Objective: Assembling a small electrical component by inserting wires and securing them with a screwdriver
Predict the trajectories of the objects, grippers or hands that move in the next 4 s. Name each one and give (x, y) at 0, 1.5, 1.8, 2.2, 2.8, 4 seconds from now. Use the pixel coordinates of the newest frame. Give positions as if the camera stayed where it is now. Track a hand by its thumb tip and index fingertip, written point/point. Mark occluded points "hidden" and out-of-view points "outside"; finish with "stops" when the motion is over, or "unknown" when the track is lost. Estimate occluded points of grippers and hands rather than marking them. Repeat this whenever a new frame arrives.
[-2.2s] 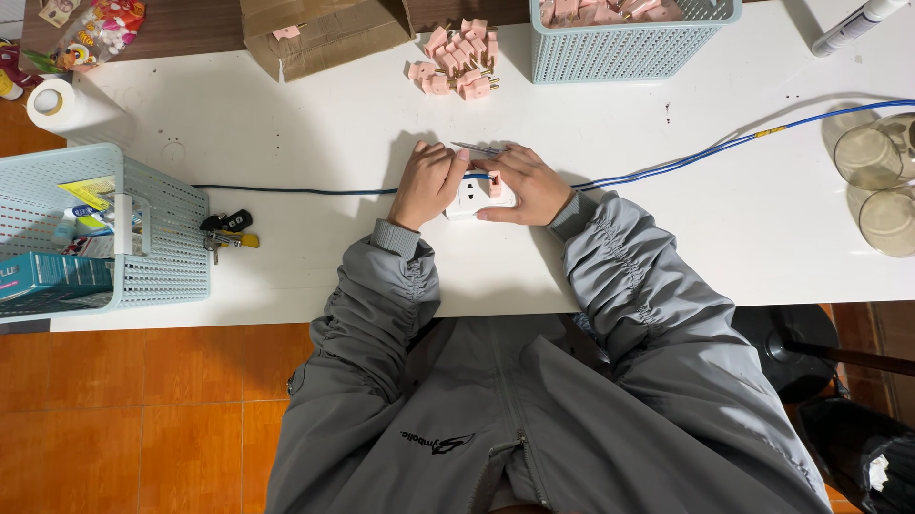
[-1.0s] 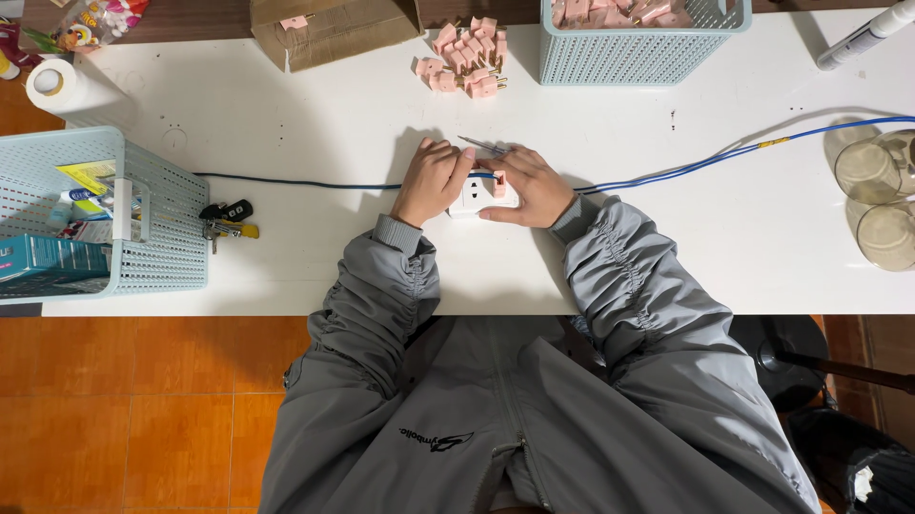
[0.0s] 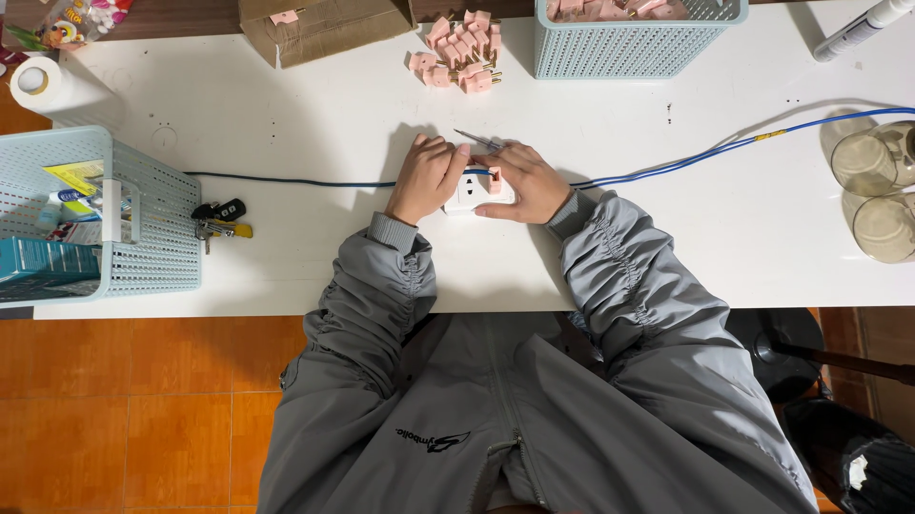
pink plug with blue cable: (495, 180) (493, 180) (494, 180) (494, 180) (498, 173) (473, 122)
left hand: (470, 151)/(460, 172) (470, 149)/(460, 173) (471, 149)/(459, 173) (470, 153)/(462, 172) (480, 205)/(470, 179) (440, 125)/(438, 131)
right hand: (475, 212)/(477, 159) (476, 212)/(478, 160) (475, 212)/(477, 160) (476, 213)/(477, 158) (483, 186)/(489, 167) (478, 206)/(482, 146)

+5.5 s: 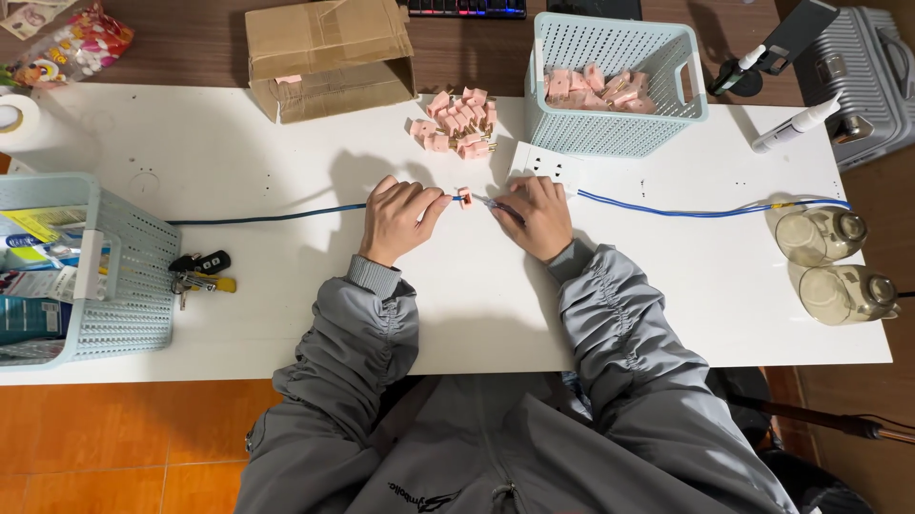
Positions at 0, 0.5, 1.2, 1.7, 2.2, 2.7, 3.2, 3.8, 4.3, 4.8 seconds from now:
pink plug with blue cable: (463, 197) (484, 210) (490, 211) (481, 217) (472, 214) (494, 230) (484, 230) (480, 231) stops
small clear-handled screwdriver: (495, 204) (506, 205) (515, 213) (488, 223) (509, 207) (548, 189) (531, 191) (508, 208) (490, 212) (492, 220)
left hand: (447, 198)/(441, 198) (459, 210)/(460, 210) (471, 213)/(460, 213) (469, 223)/(472, 210) (472, 226)/(471, 204) (497, 240)/(499, 219) (489, 242)/(492, 223) (489, 243)/(481, 227) (483, 241)/(471, 233) (489, 241)/(470, 235)
right hand: (494, 211)/(499, 202) (504, 207)/(493, 197) (485, 215)/(500, 216) (483, 224)/(491, 211) (521, 209)/(513, 175) (530, 188)/(544, 183) (524, 197)/(544, 168) (496, 216)/(511, 189) (481, 216)/(483, 195) (491, 225)/(486, 210)

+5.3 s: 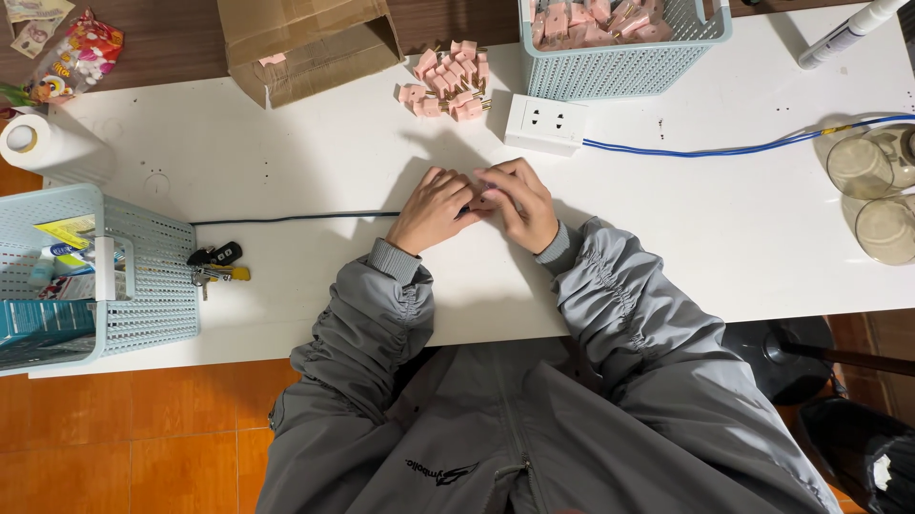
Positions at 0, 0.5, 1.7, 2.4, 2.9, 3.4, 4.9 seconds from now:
pink plug with blue cable: (478, 204) (476, 206) (474, 206) (474, 204) (473, 202) (479, 196) (412, 155)
small clear-handled screwdriver: (488, 190) (487, 192) (485, 188) (484, 190) (480, 187) (489, 181) (529, 204)
left hand: (485, 212)/(472, 201) (487, 209)/(473, 203) (487, 210)/(473, 202) (486, 211)/(468, 202) (484, 208)/(469, 198) (480, 205)/(471, 194) (395, 142)/(408, 126)
right hand: (488, 190)/(477, 171) (486, 194)/(474, 174) (483, 195)/(477, 171) (480, 196)/(473, 174) (475, 199)/(470, 180) (494, 185)/(489, 165) (490, 207)/(484, 200)

